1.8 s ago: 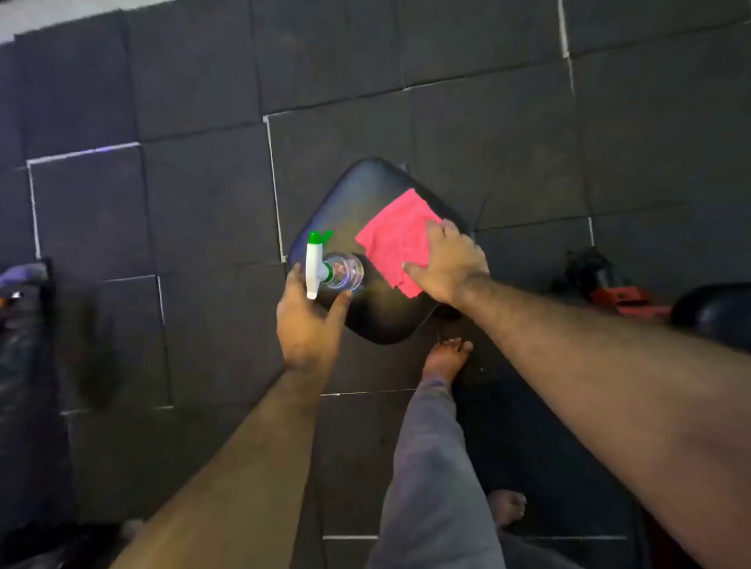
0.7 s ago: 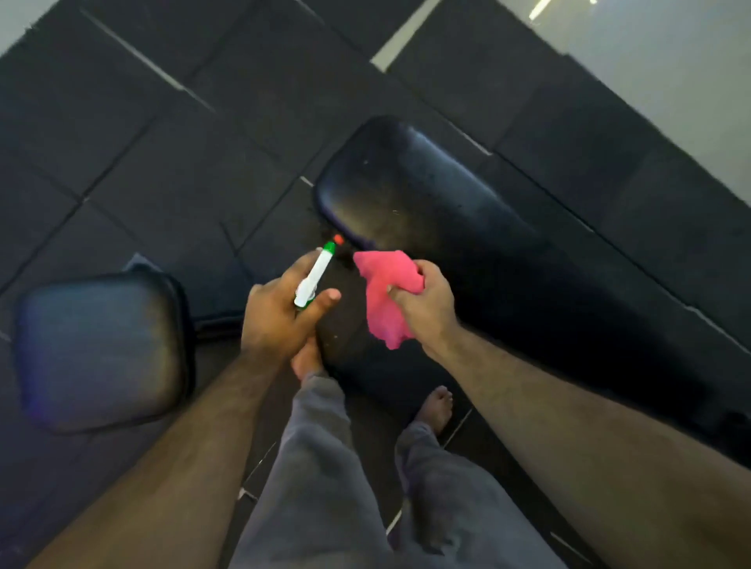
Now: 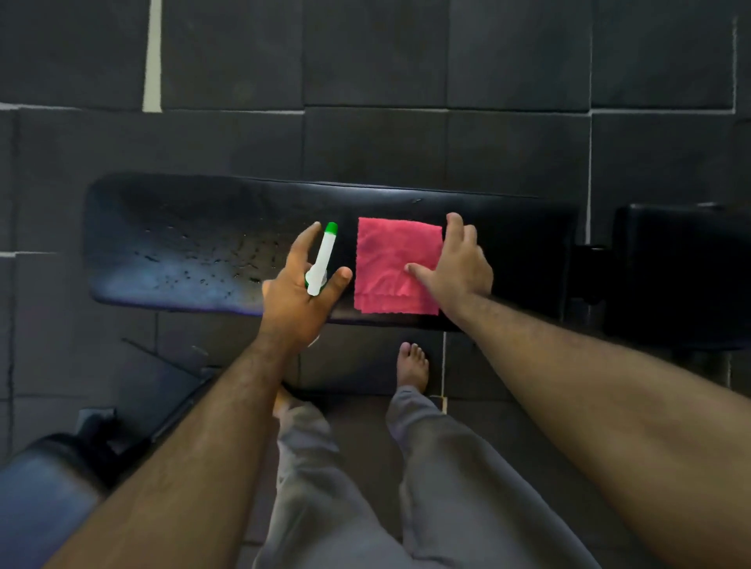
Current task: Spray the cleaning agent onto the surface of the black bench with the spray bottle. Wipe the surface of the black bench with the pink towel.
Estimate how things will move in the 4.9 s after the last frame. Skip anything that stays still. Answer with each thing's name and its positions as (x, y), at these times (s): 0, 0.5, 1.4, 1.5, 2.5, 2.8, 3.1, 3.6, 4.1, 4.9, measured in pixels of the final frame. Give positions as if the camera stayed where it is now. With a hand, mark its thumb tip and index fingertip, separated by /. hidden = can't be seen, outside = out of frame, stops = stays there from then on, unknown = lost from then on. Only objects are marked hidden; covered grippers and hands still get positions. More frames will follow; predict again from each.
clear spray bottle with white and green trigger: (316, 282) (253, 337) (123, 356) (118, 344) (163, 311) (179, 366) (223, 283) (246, 337) (276, 282) (390, 235)
pink towel: (399, 266) (410, 265) (410, 265) (410, 265) (410, 265) (410, 265) (410, 265) (410, 265) (395, 275) (389, 321)
left hand: (347, 268)/(319, 227) (263, 283)/(265, 285) (115, 280)/(113, 321) (107, 267)/(104, 304) (188, 242)/(167, 270) (210, 297)/(189, 326) (246, 214)/(233, 245) (288, 281)/(259, 306) (308, 221)/(290, 247) (392, 244)/(366, 192)
right hand: (406, 268)/(451, 223) (308, 301)/(302, 265) (176, 297)/(164, 262) (173, 297)/(163, 262) (241, 294)/(247, 253) (258, 307)/(262, 264) (280, 303)/(285, 264) (328, 286)/(330, 253) (394, 252)/(399, 235) (384, 328)/(391, 337)

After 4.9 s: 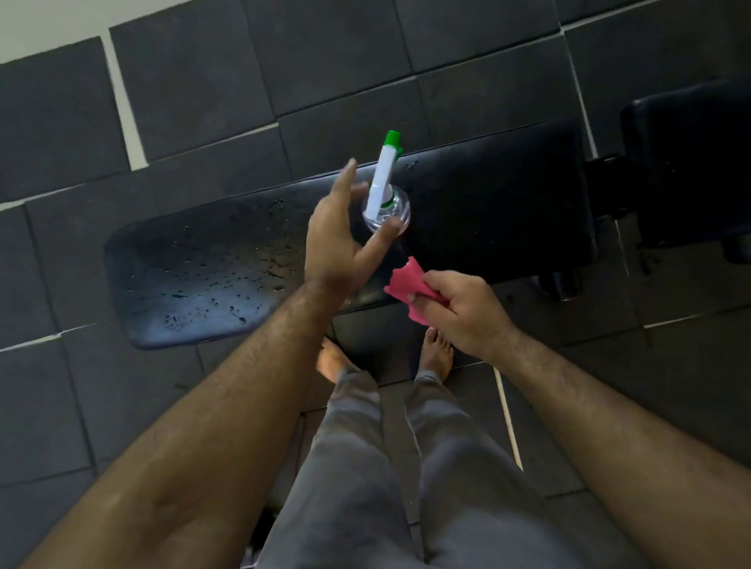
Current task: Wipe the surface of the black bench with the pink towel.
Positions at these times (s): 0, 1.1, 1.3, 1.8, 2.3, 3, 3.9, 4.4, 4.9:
pink towel: (413, 290) (121, 315) (164, 308) (151, 299) (166, 299) (209, 258) (280, 275) (260, 218) (257, 241)
left hand: (392, 208)/(351, 167) (143, 338)/(129, 308) (187, 318)/(160, 296) (164, 288)/(121, 268) (178, 295)/(161, 261) (227, 250)/(200, 219) (316, 277)/(283, 241) (285, 203)/(263, 173) (279, 231)/(258, 196)
right hand: (410, 294)/(420, 302) (181, 307)/(188, 299) (201, 294)/(208, 275) (238, 298)/(241, 253) (230, 296)/(241, 253) (291, 299)/(319, 247) (348, 306)/(386, 259) (356, 309)/(390, 260) (363, 316)/(395, 266)

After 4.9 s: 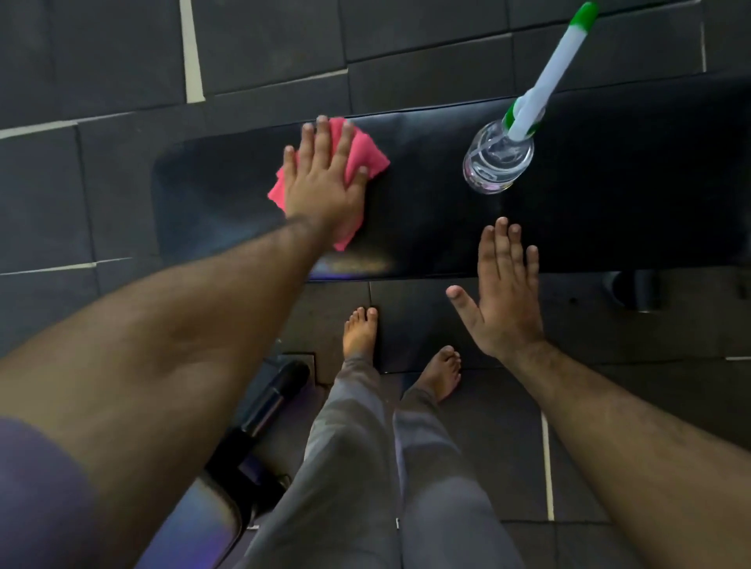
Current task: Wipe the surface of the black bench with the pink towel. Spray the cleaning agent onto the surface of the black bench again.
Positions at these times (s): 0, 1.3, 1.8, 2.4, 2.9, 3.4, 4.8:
clear spray bottle with white and green trigger: (507, 142) (535, 231) (545, 344) (596, 364) (694, 338) (674, 260) (455, 159)
pink towel: (329, 180) (356, 208) stops
left hand: (362, 167)/(344, 121) (483, 191)/(471, 133) (511, 226)/(505, 156) (503, 226)/(500, 157) (503, 226)/(501, 158) (504, 226)/(501, 158) (455, 237)/(428, 179)
right hand: (449, 282)/(491, 231) (539, 216)/(565, 156) (546, 304)/(545, 286) (607, 295)/(605, 290) (698, 271)/(700, 265) (650, 199)/(643, 188) (453, 112)/(457, 96)

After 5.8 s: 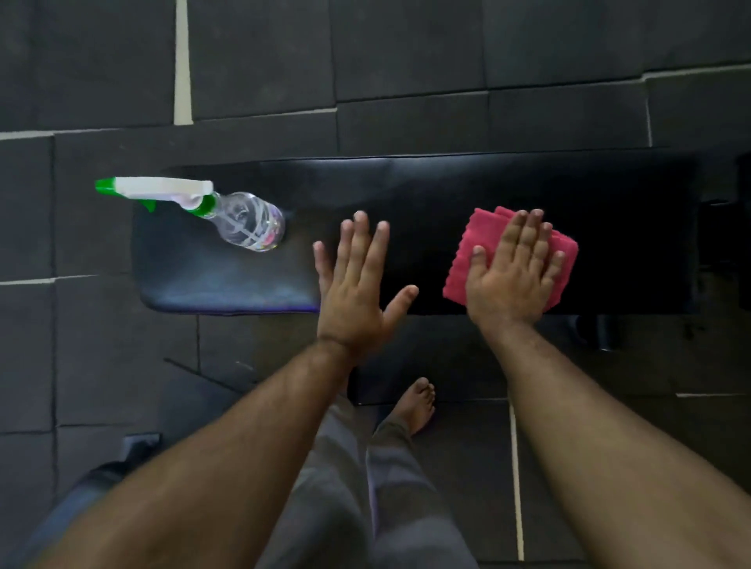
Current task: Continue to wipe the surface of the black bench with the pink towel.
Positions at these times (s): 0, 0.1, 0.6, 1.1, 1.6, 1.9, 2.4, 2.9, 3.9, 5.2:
clear spray bottle with white and green trigger: (225, 214) (225, 214) (225, 214) (225, 214) (225, 214) (225, 214) (225, 214) (225, 214) (225, 214) (257, 201)
pink towel: (510, 258) (559, 263) (540, 270) (556, 276) (675, 177) (578, 273) (581, 184) (641, 210) (533, 211) (495, 271)
left hand: (410, 284)/(371, 223) (430, 254)/(414, 194) (436, 241)/(418, 185) (433, 242)/(418, 186) (433, 242)/(417, 185) (432, 244)/(417, 186) (431, 244)/(417, 185) (435, 241)/(419, 184) (429, 237)/(419, 186) (258, 198)/(186, 124)
right hand: (482, 248)/(529, 218) (540, 248)/(590, 228) (529, 260)/(576, 240) (547, 262)/(598, 259) (707, 164)/(740, 172) (556, 256)/(598, 232) (556, 150)/(587, 131) (625, 184)/(662, 167) (500, 194)/(521, 159) (376, 292)/(386, 254)

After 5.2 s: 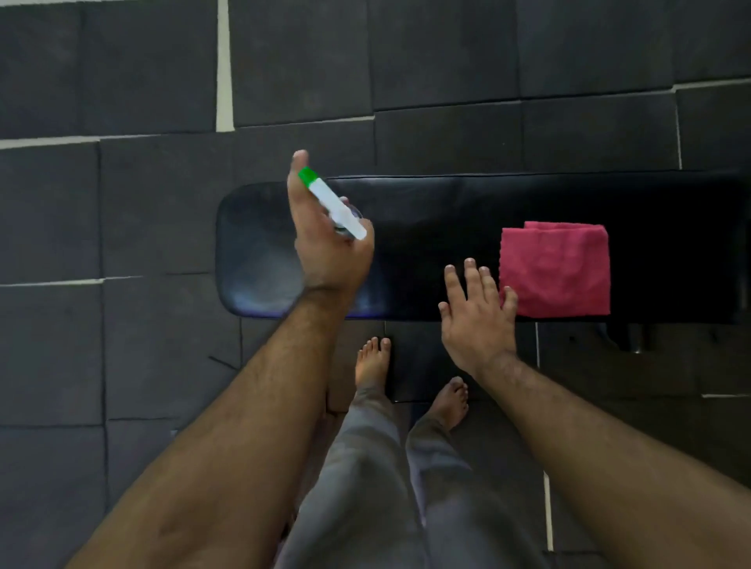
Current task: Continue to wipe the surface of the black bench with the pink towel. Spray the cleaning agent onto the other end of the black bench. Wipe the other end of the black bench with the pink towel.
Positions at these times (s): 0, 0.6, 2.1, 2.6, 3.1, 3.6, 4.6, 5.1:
clear spray bottle with white and green trigger: (341, 218) (626, 254) outside outside outside outside (484, 214) (439, 221)
pink towel: (555, 270) (555, 270) (555, 270) (555, 270) (555, 270) (555, 270) (545, 273) (536, 271)
left hand: (355, 219)/(305, 154) outside/(708, 227) outside outside outside outside (495, 188)/(470, 146) (449, 288)/(418, 300)
right hand: (445, 303)/(453, 267) (691, 286)/(713, 260) outside outside outside outside (569, 251)/(627, 241) (575, 265)/(591, 268)

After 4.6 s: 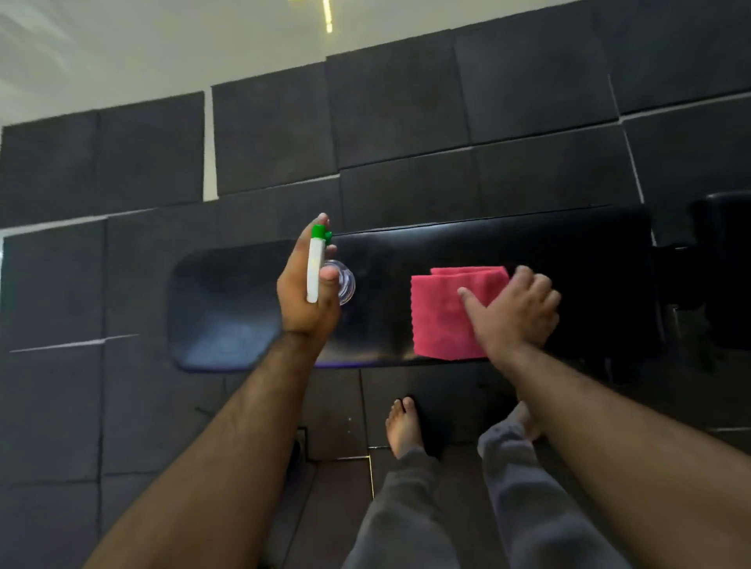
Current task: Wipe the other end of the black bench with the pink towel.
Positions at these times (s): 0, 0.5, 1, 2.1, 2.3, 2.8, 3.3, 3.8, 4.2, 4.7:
clear spray bottle with white and green trigger: (331, 277) (316, 284) stops
pink towel: (459, 312) (447, 312) (618, 316) outside outside outside outside outside outside outside
left hand: (325, 256)/(321, 219) (354, 338)/(326, 353) (618, 262)/(586, 283) (699, 281)/(679, 234) (688, 282)/(672, 238) (687, 284)/(669, 242) (694, 286)/(663, 247) (689, 288)/(653, 258) stops
right hand: (463, 292)/(519, 277) (471, 305)/(480, 307) (672, 283)/(656, 303) outside outside outside outside outside outside (745, 288)/outside

